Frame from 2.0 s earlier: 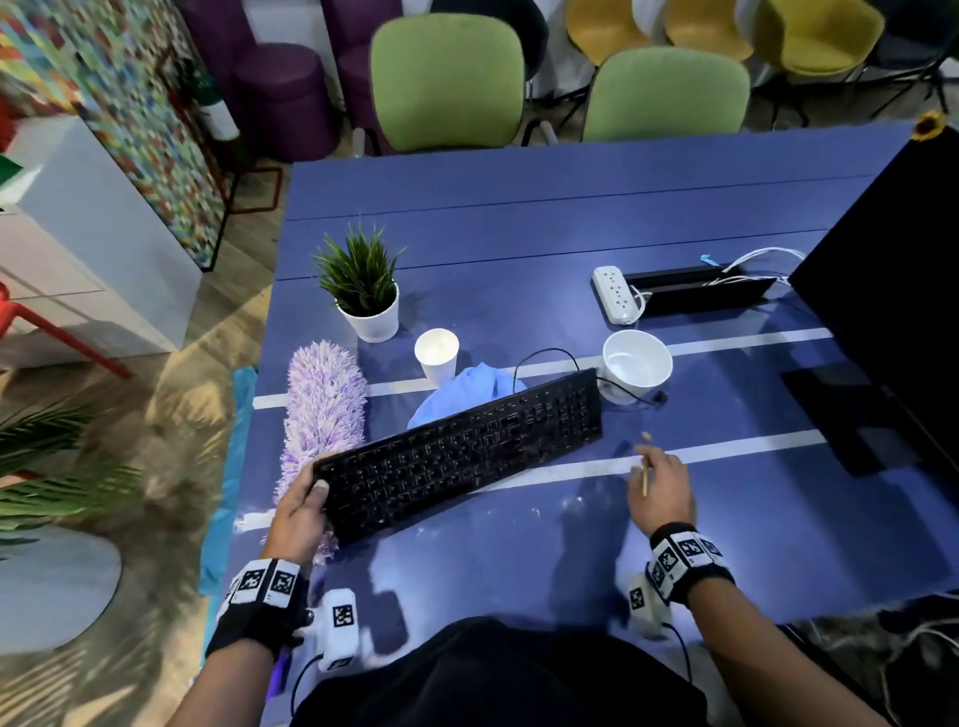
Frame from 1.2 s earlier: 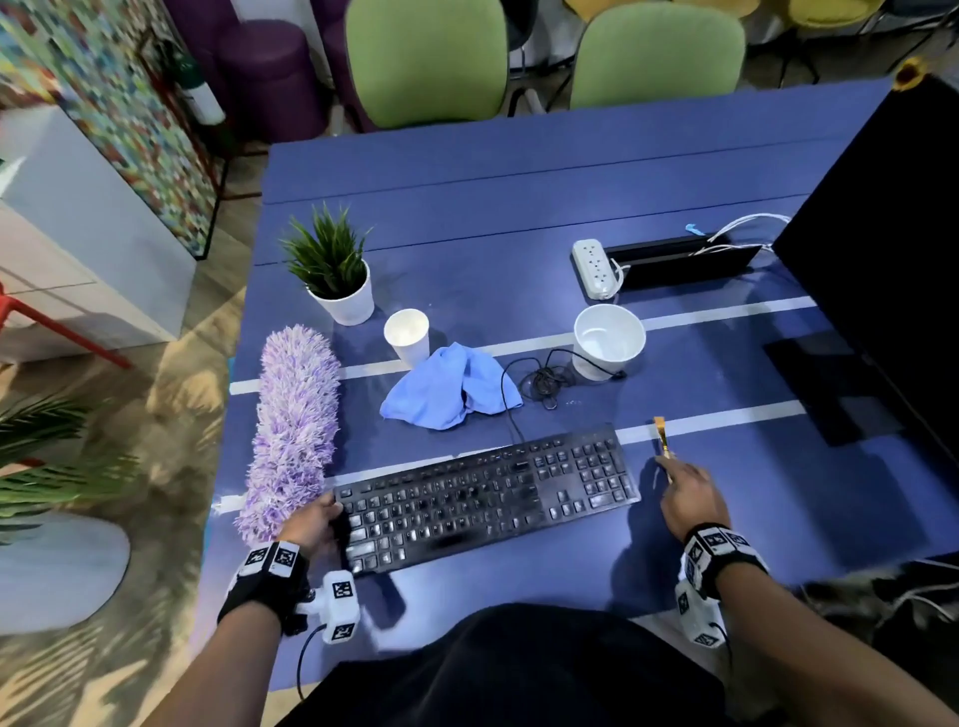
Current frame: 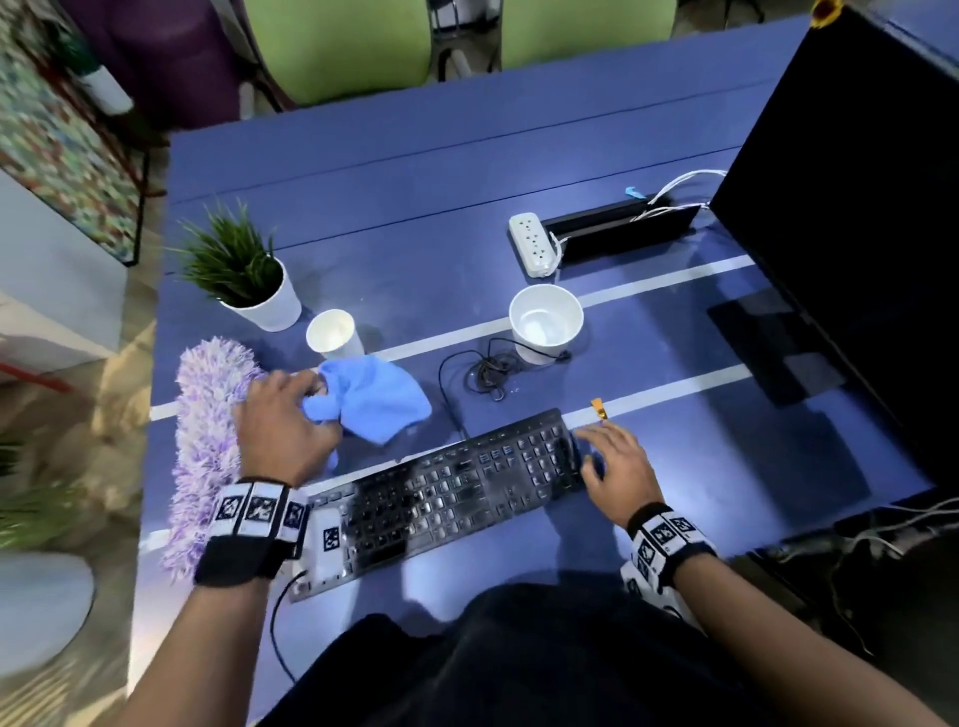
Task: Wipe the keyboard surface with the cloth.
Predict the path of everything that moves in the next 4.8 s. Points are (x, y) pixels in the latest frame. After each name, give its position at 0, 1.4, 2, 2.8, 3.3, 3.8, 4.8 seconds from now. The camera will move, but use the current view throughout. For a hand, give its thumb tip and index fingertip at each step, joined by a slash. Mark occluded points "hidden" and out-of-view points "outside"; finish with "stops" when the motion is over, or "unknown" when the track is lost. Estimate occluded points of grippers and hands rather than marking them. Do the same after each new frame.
blue cloth: (367, 397) (502, 429) (369, 492) (299, 566) (379, 540) (510, 495) (488, 510)
left hand: (340, 422)/(323, 399) (536, 466)/(561, 413) (399, 497)/(412, 463) (301, 611)/(333, 534) (411, 577)/(437, 513) (504, 510)/(488, 427) (431, 545)/(427, 464)
right hand: (591, 459)/(579, 435) (555, 500)/(549, 491) (549, 496)/(545, 480) (551, 499)/(546, 479) (551, 496)/(546, 478) (557, 499)/(538, 453) (522, 518)/(501, 476)

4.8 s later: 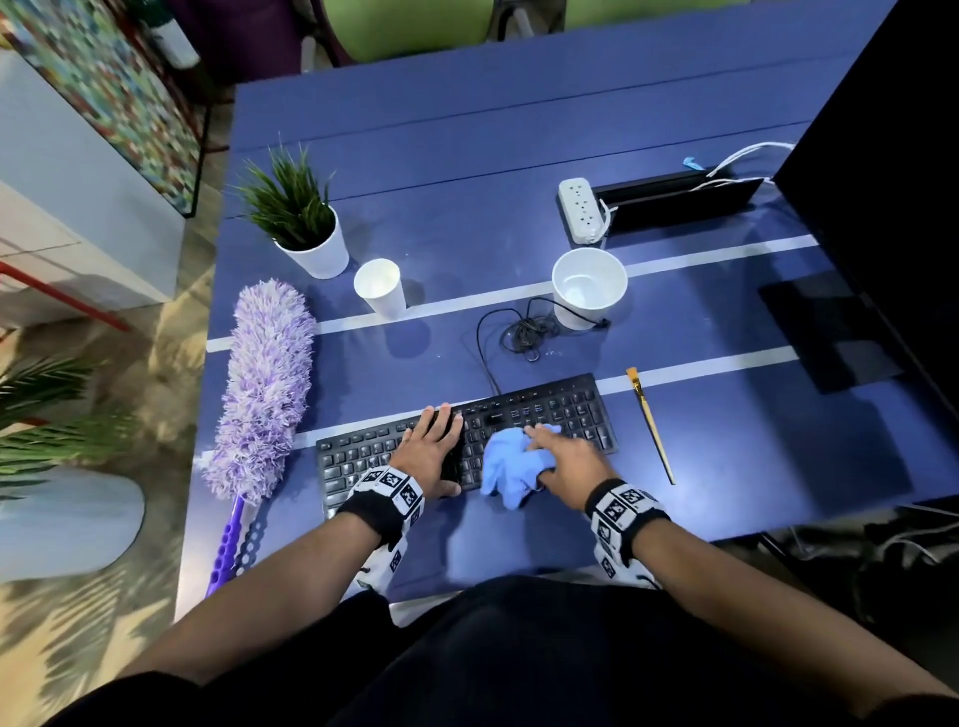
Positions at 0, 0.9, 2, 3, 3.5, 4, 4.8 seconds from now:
blue cloth: (514, 463) (553, 423) (400, 526) (565, 272) (611, 262) (572, 288) (581, 285)
left hand: (457, 490)/(458, 415) (414, 496)/(408, 421) (293, 491)/(334, 453) (390, 508)/(358, 425) (389, 489)/(351, 417) stops
right hand: (547, 473)/(529, 431) (593, 455)/(572, 414) (419, 533)/(387, 526) (585, 276)/(569, 249) (560, 280)/(563, 291) (583, 271)/(605, 258) (650, 436)/(664, 441)

